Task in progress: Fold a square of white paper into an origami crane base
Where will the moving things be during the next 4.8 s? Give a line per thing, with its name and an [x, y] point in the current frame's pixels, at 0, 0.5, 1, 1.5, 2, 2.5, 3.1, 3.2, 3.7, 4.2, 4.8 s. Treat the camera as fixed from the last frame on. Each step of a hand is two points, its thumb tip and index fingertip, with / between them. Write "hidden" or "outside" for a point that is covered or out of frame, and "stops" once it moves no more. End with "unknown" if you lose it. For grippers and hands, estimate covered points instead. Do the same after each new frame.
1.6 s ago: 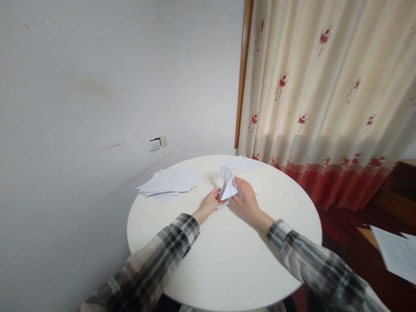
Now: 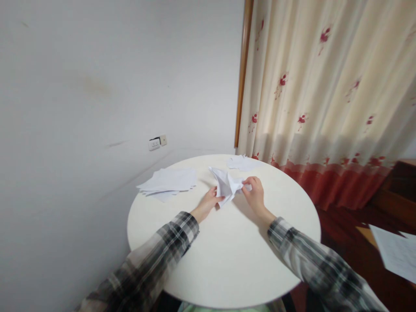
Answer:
creased white paper square: [227, 185] [225, 180] [234, 184] [237, 185] [235, 191] [235, 191] [234, 194] [233, 194] [232, 192] [228, 189] [230, 189]
left hand: [226, 199]/[224, 188] [217, 191]/[214, 183] [218, 192]/[218, 188] [219, 195]/[218, 189] [215, 199]/[216, 189] [215, 201]/[225, 191] [216, 201]/[217, 193] [216, 201]/[217, 193] [214, 197]/[220, 192] [227, 197]/[224, 198] [227, 197]/[230, 194]
right hand: [244, 186]/[243, 186] [244, 186]/[246, 185] [252, 180]/[254, 177] [257, 177]/[259, 174] [254, 186]/[255, 184] [249, 191]/[252, 188] [248, 194]/[248, 190] [248, 194]/[248, 191] [245, 196]/[248, 194] [237, 194]/[241, 198] [234, 197]/[238, 201]

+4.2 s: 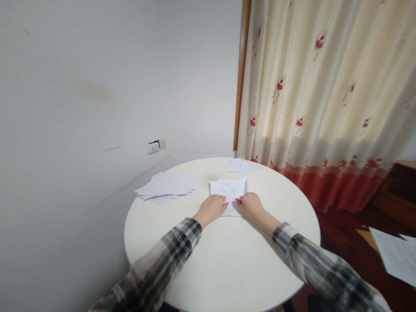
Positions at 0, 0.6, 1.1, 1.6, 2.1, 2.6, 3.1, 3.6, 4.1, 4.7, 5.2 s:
creased white paper square: [229, 194] [230, 194] [231, 195] [232, 197] [232, 196] [232, 197] [232, 197] [232, 200] [226, 202] stops
left hand: [228, 202]/[225, 203] [228, 202]/[231, 199] [227, 202]/[232, 199] [231, 200]/[232, 202] [232, 203]/[232, 199] [234, 204]/[231, 195] [232, 204]/[230, 195] [232, 203]/[230, 194] [222, 198]/[227, 193] [228, 202]/[229, 197] [225, 200]/[221, 191]
right hand: [238, 200]/[242, 203] [235, 202]/[239, 206] [235, 201]/[239, 206] [239, 196]/[242, 203] [241, 194]/[242, 198] [240, 195]/[242, 199] [235, 199]/[234, 198] [232, 197]/[233, 190] [240, 195]/[242, 195] [231, 198]/[232, 199] [228, 202]/[231, 192]

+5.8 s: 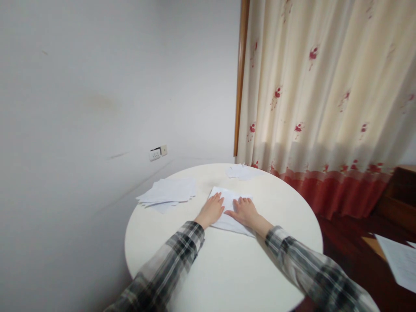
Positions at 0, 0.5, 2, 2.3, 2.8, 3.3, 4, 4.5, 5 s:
creased white paper square: [229, 210] [227, 215] [225, 216] [227, 216] [228, 217] [229, 215] [231, 179] [221, 208] [229, 211]
left hand: [223, 207]/[225, 199] [230, 212]/[232, 207] [230, 212]/[228, 204] [229, 212]/[230, 204] [220, 208]/[216, 200] [216, 204]/[212, 196] [200, 192]/[201, 190] [209, 196]/[207, 186] [232, 220]/[232, 208]
right hand: [226, 211]/[235, 203] [227, 207]/[225, 204] [233, 202]/[234, 207] [228, 209]/[225, 201] [239, 208]/[241, 199] [246, 206]/[247, 203] [255, 197]/[249, 195] [236, 220]/[236, 218] [236, 205]/[234, 191]

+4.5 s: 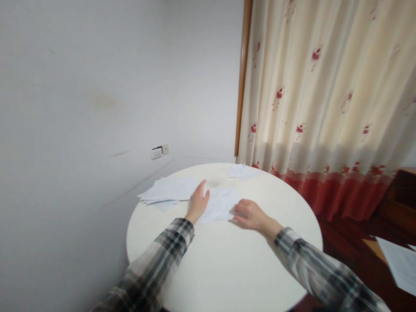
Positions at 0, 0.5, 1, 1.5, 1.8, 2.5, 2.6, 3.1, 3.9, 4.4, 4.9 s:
creased white paper square: [219, 205] [228, 208] [230, 214] [229, 215] [231, 217] [235, 218] [235, 218] [230, 214] [232, 209] stops
left hand: [208, 192]/[206, 182] [231, 217]/[231, 205] [228, 210]/[230, 202] [219, 201]/[216, 194] [228, 209]/[230, 200] [230, 209]/[229, 199] [230, 209]/[229, 200] [230, 208]/[229, 199] [237, 229]/[239, 212] [238, 243]/[244, 230] [227, 221]/[232, 220]
right hand: [235, 216]/[235, 214] [235, 201]/[234, 186] [228, 214]/[228, 202] [230, 216]/[229, 204] [231, 203]/[232, 206] [242, 200]/[246, 192] [247, 197]/[252, 189] [231, 207]/[229, 198] [240, 211]/[235, 203] [243, 212]/[239, 204] [253, 196]/[252, 194]

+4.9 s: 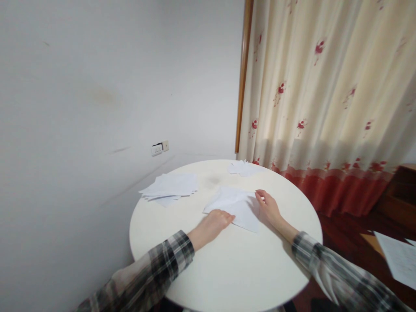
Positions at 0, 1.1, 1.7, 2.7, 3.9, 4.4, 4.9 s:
creased white paper square: [234, 207] [178, 187] [172, 185] stops
left hand: [229, 221]/[235, 220] [195, 194]/[194, 187] unknown

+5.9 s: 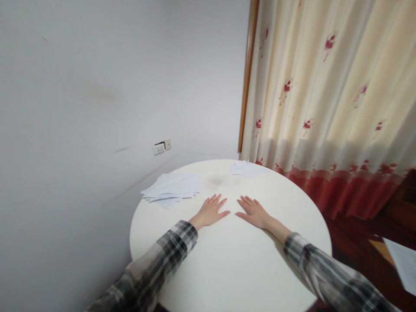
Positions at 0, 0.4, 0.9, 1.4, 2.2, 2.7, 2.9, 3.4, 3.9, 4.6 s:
creased white paper square: [176, 184] [176, 184] [176, 184] [175, 184] [177, 183] [177, 184] [176, 184] [177, 183] [237, 210] [236, 216]

